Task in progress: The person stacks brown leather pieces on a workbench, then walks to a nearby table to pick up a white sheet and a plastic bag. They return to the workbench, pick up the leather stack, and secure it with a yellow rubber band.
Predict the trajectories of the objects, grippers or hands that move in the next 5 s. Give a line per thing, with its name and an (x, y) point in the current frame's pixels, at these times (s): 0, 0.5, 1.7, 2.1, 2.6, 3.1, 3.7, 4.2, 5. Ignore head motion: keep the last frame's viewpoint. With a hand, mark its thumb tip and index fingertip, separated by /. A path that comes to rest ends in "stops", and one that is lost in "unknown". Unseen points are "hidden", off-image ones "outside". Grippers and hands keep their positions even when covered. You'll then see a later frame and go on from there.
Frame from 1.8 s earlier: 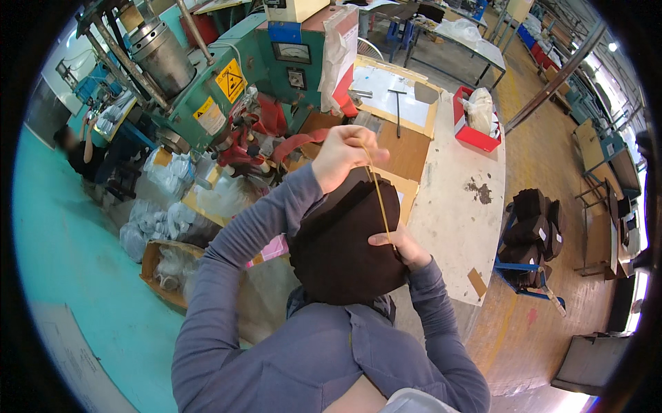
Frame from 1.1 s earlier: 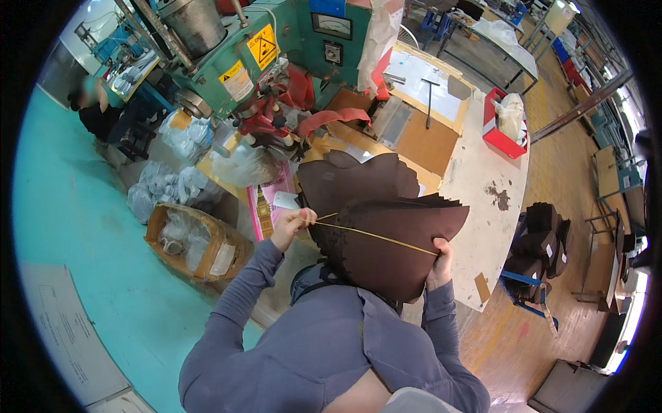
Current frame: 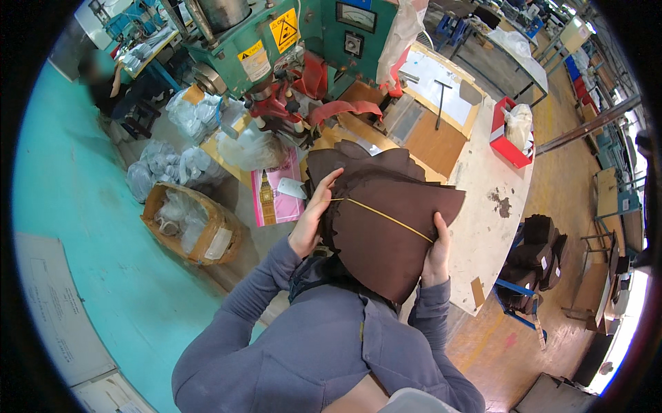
stack of brown leather pieces: (385, 232) (379, 231) (383, 229) (275, 226) (270, 193) (274, 181) stops
stack of brown leather pieces: (362, 163) (362, 163) (362, 163) (362, 163) (362, 163) (362, 163) (377, 199) (377, 193) (391, 205)
yellow rubber band: (383, 215) (373, 218) (375, 225) (263, 247) (270, 189) (268, 182) stops
left hand: (329, 186)/(339, 173) (324, 199)/(323, 204) (319, 198)/(325, 186) (226, 238)/(242, 227) (240, 182)/(242, 178) (288, 194)/(292, 191) (361, 175)/(330, 157) (332, 175)/(325, 165) (373, 211)/(343, 149)
right hand: (438, 216)/(424, 207) (428, 215)/(413, 211) (418, 234)/(424, 219) (277, 239)/(323, 173) (278, 182)/(301, 175) (378, 146)/(390, 140) (414, 198)/(419, 194) (395, 208)/(408, 184) (440, 223)/(456, 184)

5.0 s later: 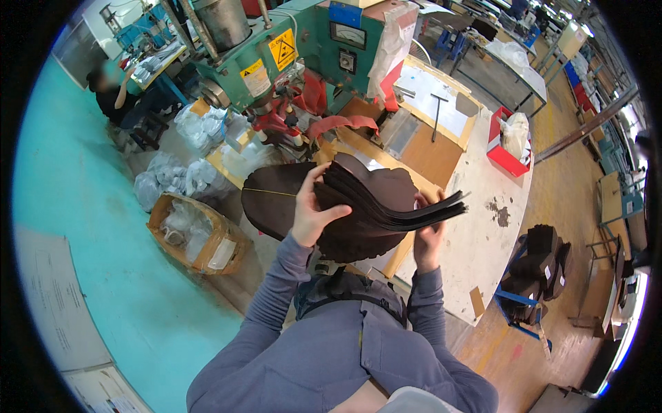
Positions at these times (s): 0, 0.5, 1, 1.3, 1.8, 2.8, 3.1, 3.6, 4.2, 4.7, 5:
stack of brown leather pieces: (378, 210) (378, 218) (289, 226) (285, 233) (332, 248) (358, 208) stops
yellow rubber band: (269, 191) (269, 191) (269, 191) (269, 191) (292, 203) (277, 197) (282, 198) (284, 210) (272, 207) stops
left hand: (359, 215)/(331, 158) (385, 241)/(369, 201) (268, 230)/(269, 200) (266, 196)/(272, 188) (277, 198)/(277, 198) (248, 198)/(251, 196) (260, 197)/(261, 196) (259, 205)/(262, 200) (240, 177)/(241, 166) (237, 182)/(237, 174) (245, 183)/(260, 199)
right hand: (427, 227)/(445, 191) (422, 242)/(432, 214) (344, 288)/(331, 243) (290, 256)/(301, 249) (333, 268)/(338, 250) (288, 201)/(297, 200) (292, 195)/(310, 204) (300, 215)/(314, 213) (305, 235)/(307, 230) (314, 213)/(319, 223) (301, 191)/(307, 205)

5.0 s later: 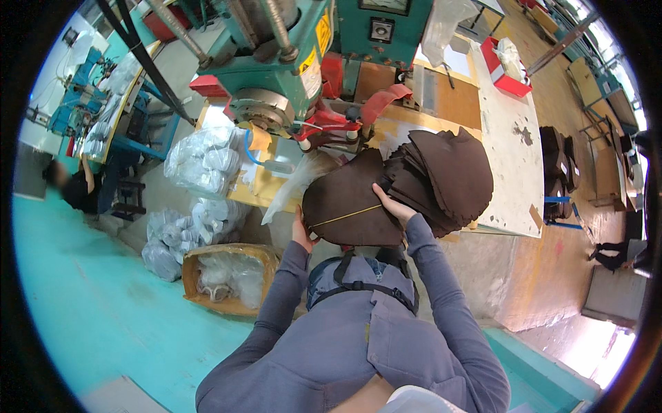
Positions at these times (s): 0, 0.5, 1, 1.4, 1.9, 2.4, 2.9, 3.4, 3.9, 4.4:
stack of brown leather pieces: (349, 201) (333, 206) (310, 216) (347, 214) (334, 222) stops
yellow rubber band: (346, 216) (324, 238) (301, 248) (347, 230) (335, 234) stops
translucent plastic bag: (298, 181) (298, 181) (298, 181) (298, 181) (293, 185) (294, 195) (313, 190) (312, 189) (310, 188) (318, 193)
left hand: (295, 204)/(314, 211) (285, 217)/(303, 211) (262, 235)/(279, 227) (308, 213)/(325, 215) (265, 212)/(254, 206) (296, 209)/(303, 207) (330, 215)/(338, 209) (335, 209)/(342, 202) (323, 201)/(330, 194) (327, 209)/(323, 200)
right hand: (376, 185)/(373, 196) (334, 219)/(368, 206) (310, 233)/(340, 206) (372, 211)/(380, 212) (358, 217)/(360, 198) (326, 209)/(323, 208) (305, 182)/(303, 180) (309, 185)/(306, 180) (319, 198)/(318, 195) (359, 191)/(356, 187)

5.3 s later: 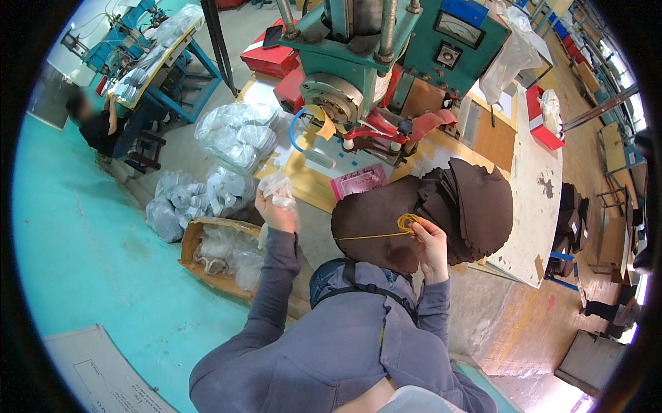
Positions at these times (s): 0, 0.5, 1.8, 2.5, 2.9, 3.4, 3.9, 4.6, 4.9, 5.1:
translucent plastic bag: (277, 191) (280, 167) (288, 173) (312, 193) stops
bunch of yellow rubber bands: (408, 223) (401, 223) (402, 228) (391, 222) (379, 220) (362, 210) hidden hidden hidden hidden
yellow rubber band: hidden hidden hidden hidden (393, 227) (406, 227) (409, 231) (496, 245) (490, 244) (490, 239)
left hand: (271, 186)/(269, 176) (259, 165)/(254, 155) (264, 166)/(265, 159) (387, 227)/(389, 215) (377, 218)/(379, 218) (361, 212)/(365, 213) (358, 188)/(357, 181) (365, 202)/(365, 187) (294, 169)/(314, 160) (295, 171)/(313, 163)
right hand: (415, 224)/(413, 217) (410, 224)/(407, 217) (410, 229)/(408, 222) (397, 227)/(394, 217) (401, 225)/(400, 219) (414, 224)/(412, 216) (419, 225)/(422, 219) (510, 245)/(506, 226) (503, 239)/(498, 225) (503, 234)/(499, 221)

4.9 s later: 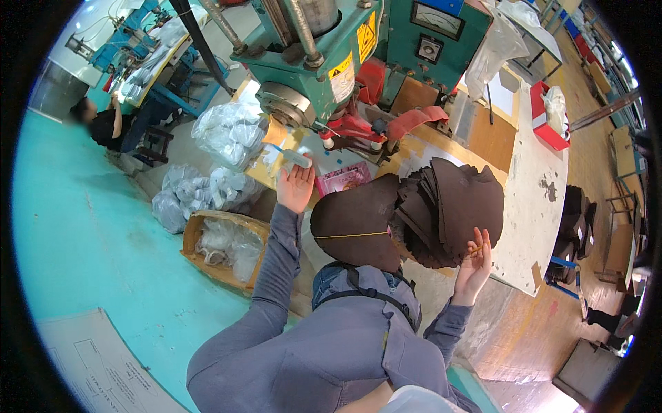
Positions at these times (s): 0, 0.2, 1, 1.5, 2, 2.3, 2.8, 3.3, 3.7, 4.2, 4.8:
stack of brown leather pieces: (455, 211) (455, 211) (455, 211) (459, 216) (466, 218) (461, 221) (474, 238) (460, 228) (450, 218) (448, 221) (477, 218)
left hand: (279, 167)/(300, 159) (280, 169)/(298, 161) (394, 207)/(400, 206) (432, 193)/(430, 196) (426, 209)/(417, 186) (415, 223)/(415, 183) (432, 261)/(450, 178) (435, 225)/(429, 215) (427, 214)/(428, 213) (418, 209)/(424, 208) (411, 238)/(421, 210)
right hand: (488, 244)/(486, 229) (489, 239)/(487, 224) (514, 226)/(510, 221) (487, 224)/(495, 218) (475, 248)/(497, 229) (474, 262)/(500, 232) (482, 272)/(514, 239) (491, 207)/(496, 199) (489, 193)/(476, 197) (488, 215)/(473, 217) (493, 277)/(500, 243)

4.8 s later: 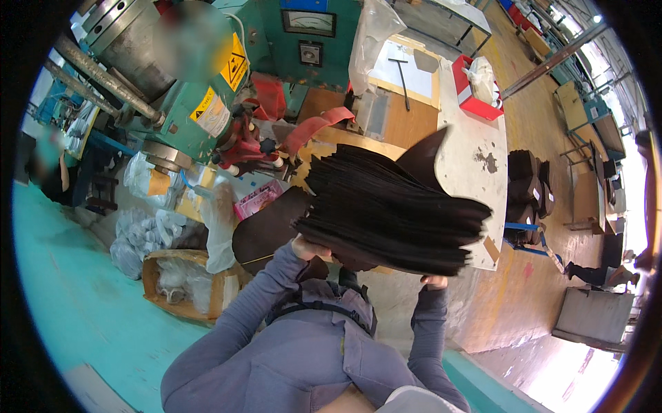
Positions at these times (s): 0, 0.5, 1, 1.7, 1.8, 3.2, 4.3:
stack of brown leather pieces: (391, 215) (386, 221) (320, 245) (361, 233) stops
left hand: (323, 248)/(329, 219) (332, 248)/(342, 204) (229, 278)/(236, 218) (330, 227)/(310, 212) (322, 222)/(294, 208) (393, 182)/(384, 201) (392, 186)/(394, 208)
right hand: (429, 270)/(431, 232) (402, 274)/(408, 236) (356, 320)/(369, 269) (416, 229)/(406, 223) (419, 237)/(414, 228) (413, 223)/(387, 229) (400, 210)/(385, 213)

